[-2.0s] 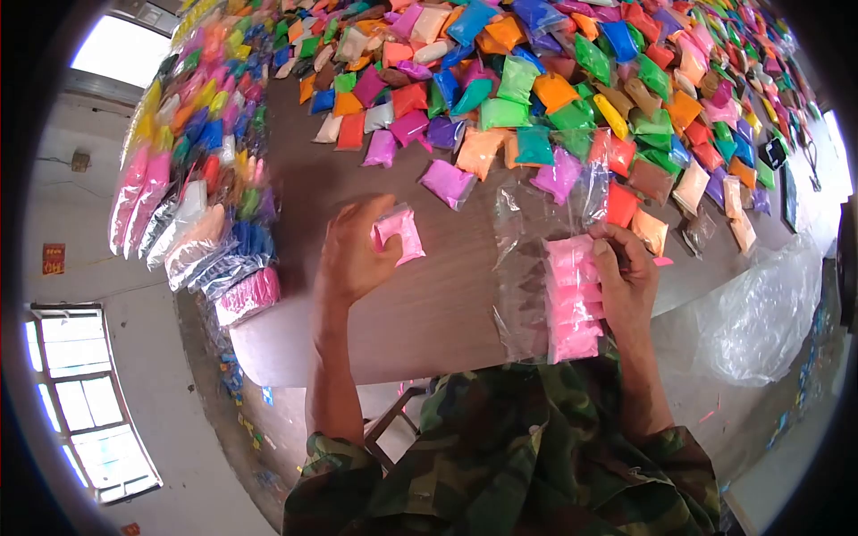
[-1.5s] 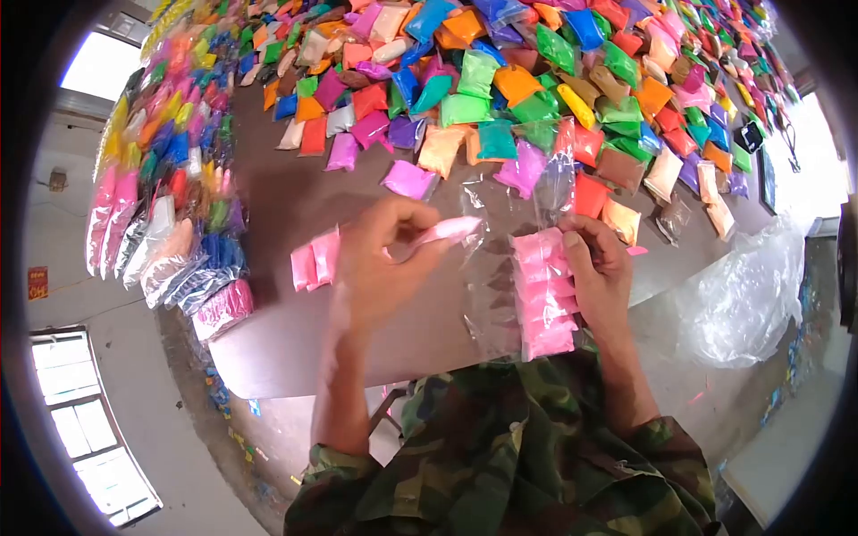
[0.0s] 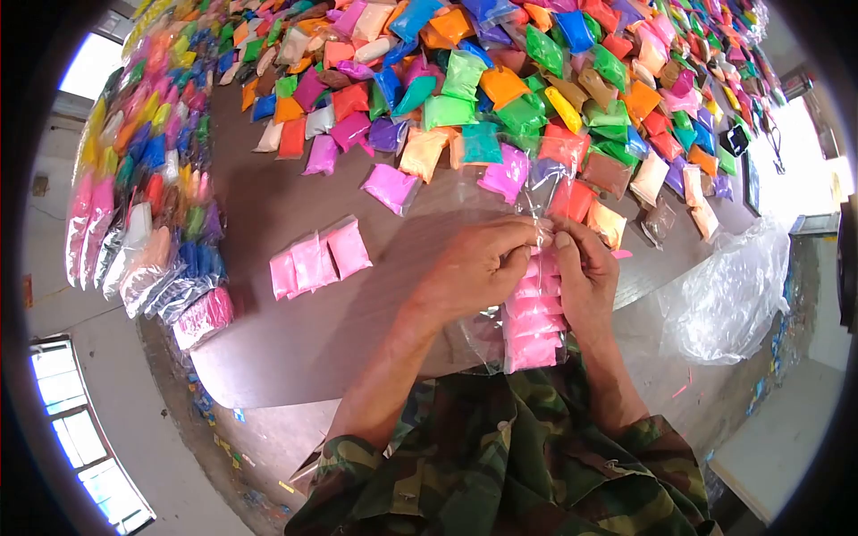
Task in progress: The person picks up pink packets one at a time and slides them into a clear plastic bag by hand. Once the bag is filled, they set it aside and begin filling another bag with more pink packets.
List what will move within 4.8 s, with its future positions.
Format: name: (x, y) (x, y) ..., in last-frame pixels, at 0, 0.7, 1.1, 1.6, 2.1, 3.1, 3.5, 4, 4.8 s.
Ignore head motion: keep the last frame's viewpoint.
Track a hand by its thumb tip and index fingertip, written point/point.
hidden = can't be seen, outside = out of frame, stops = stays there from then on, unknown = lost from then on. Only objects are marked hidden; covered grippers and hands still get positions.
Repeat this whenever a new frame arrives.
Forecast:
clear plastic bag: (528, 279) (514, 281) (500, 287) (511, 285) (515, 282) (502, 282) (501, 283) (511, 281) (510, 281)
pink packet: (542, 249) (524, 247) (508, 258) (516, 258) (521, 262) (515, 262) (514, 262) (518, 263) hidden
pink packet: (347, 248) (350, 245) (371, 265) (511, 242) (519, 241) (507, 240) (506, 241) (514, 245) hidden
pink packet: (312, 263) (312, 263) (312, 263) (312, 263) (312, 263) (312, 263) (339, 260) (510, 227) (509, 232)
left hand: (530, 248)/(544, 234) (343, 249)/(339, 217) (371, 268)/(363, 249) (489, 253)/(487, 236) (492, 260)/(499, 245) (298, 269)/(295, 239) (327, 276)/(321, 253) (484, 236)/(487, 218) (489, 245)/(502, 226)
right hand: (559, 237)/(553, 221) (553, 240)/(548, 229) (534, 252)/(529, 237) (548, 231)/(539, 216) (543, 228)/(536, 212) (542, 226)/(537, 213) (545, 225)/(537, 213) (547, 223)/(541, 204) (528, 218)/(526, 193)

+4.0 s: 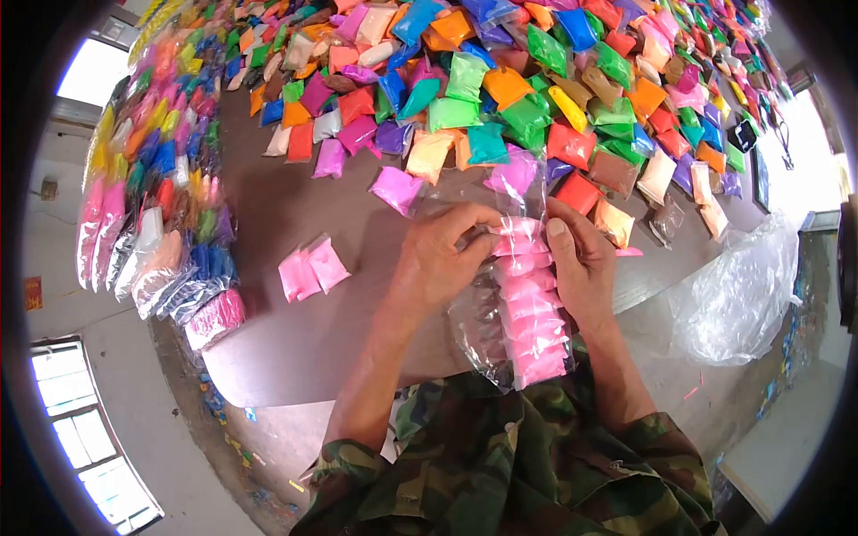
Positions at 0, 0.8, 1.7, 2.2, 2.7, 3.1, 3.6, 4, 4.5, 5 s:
clear plastic bag: (517, 281) (516, 282) (467, 283) (454, 277) (457, 280) (458, 283) (458, 283) (460, 282) (463, 278) (467, 281)
pink packet: (516, 228) (515, 233) (468, 244) stops
pink packet: (326, 264) (326, 264) (326, 264) (326, 264) (326, 264) (329, 263) (332, 286) (408, 238) (454, 227) (465, 224)
left hand: (490, 237)/(492, 219) (495, 246)/(508, 227) (457, 266)/(465, 235) (447, 277)/(435, 225) (442, 286)/(430, 244) (325, 274)/(304, 241) (333, 295)/(321, 271) (408, 249)/(389, 216) (438, 240)/(434, 215) (438, 236)/(444, 215)
right hand: (553, 223)/(547, 204) (533, 219)/(531, 193) (458, 191)/(460, 167) (500, 230)/(504, 190) (504, 257)/(503, 217) (505, 257)/(501, 220) (506, 253)/(502, 221) (492, 232)/(493, 211) stops

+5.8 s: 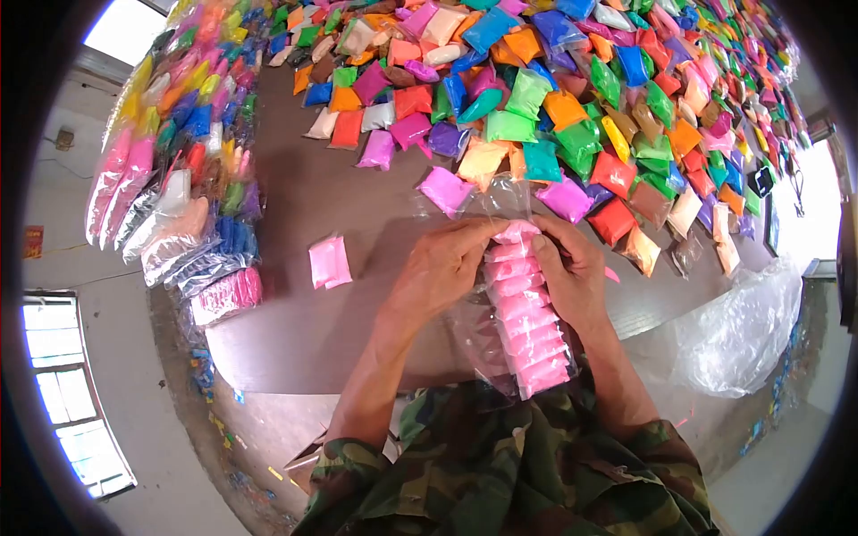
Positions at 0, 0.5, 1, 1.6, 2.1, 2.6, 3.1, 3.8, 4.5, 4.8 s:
pink packet: (330, 261) (330, 261) (330, 261) (330, 261) (330, 261) (330, 261) (343, 292) (375, 328) (363, 302) (435, 228)
left hand: (479, 239)/(501, 220) (478, 241)/(493, 222) (482, 237)/(512, 221) (481, 247)/(505, 222) (478, 249)/(501, 228) (321, 253)/(309, 230) (327, 287)/(320, 279) (358, 330)/(349, 317) (345, 317)/(337, 306) (412, 246)/(407, 234)

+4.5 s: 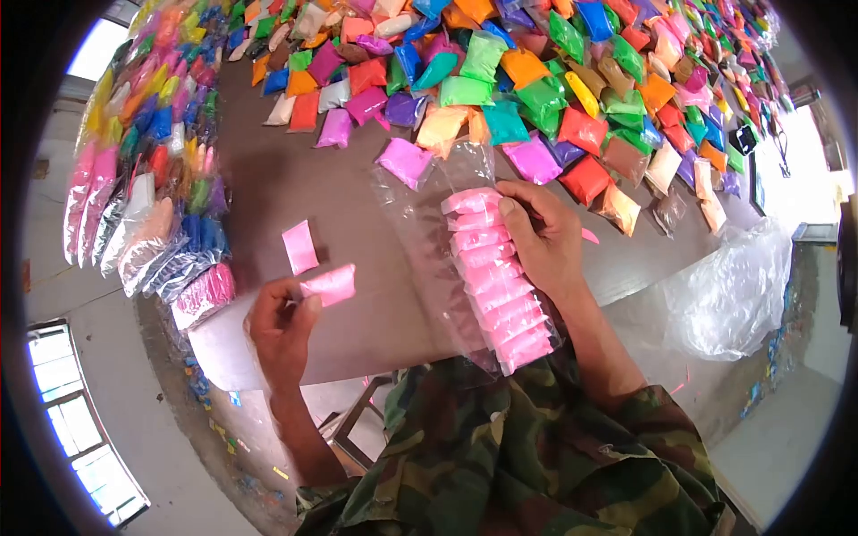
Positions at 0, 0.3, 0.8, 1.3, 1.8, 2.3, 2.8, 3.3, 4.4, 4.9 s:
pink packet: (328, 284) (393, 199) (474, 182) (474, 182) (480, 183) (485, 189) (478, 189) stops
pink packet: (300, 247) (300, 247) (300, 247) (300, 247) (300, 247) (300, 247) (300, 247) (309, 263) (455, 175) (472, 169)
left hand: (310, 301)/(302, 291) (370, 220)/(363, 208) (448, 198)/(449, 184) (448, 198)/(450, 171) (445, 195)/(471, 172) (450, 201)/(481, 175) (402, 204)/(406, 174) (309, 266)/(292, 240) (432, 192)/(431, 170) (433, 184)/(444, 163)
right hand: (504, 206)/(503, 191) (504, 206)/(504, 191) (506, 203)/(507, 181) (508, 204)/(507, 170) stops

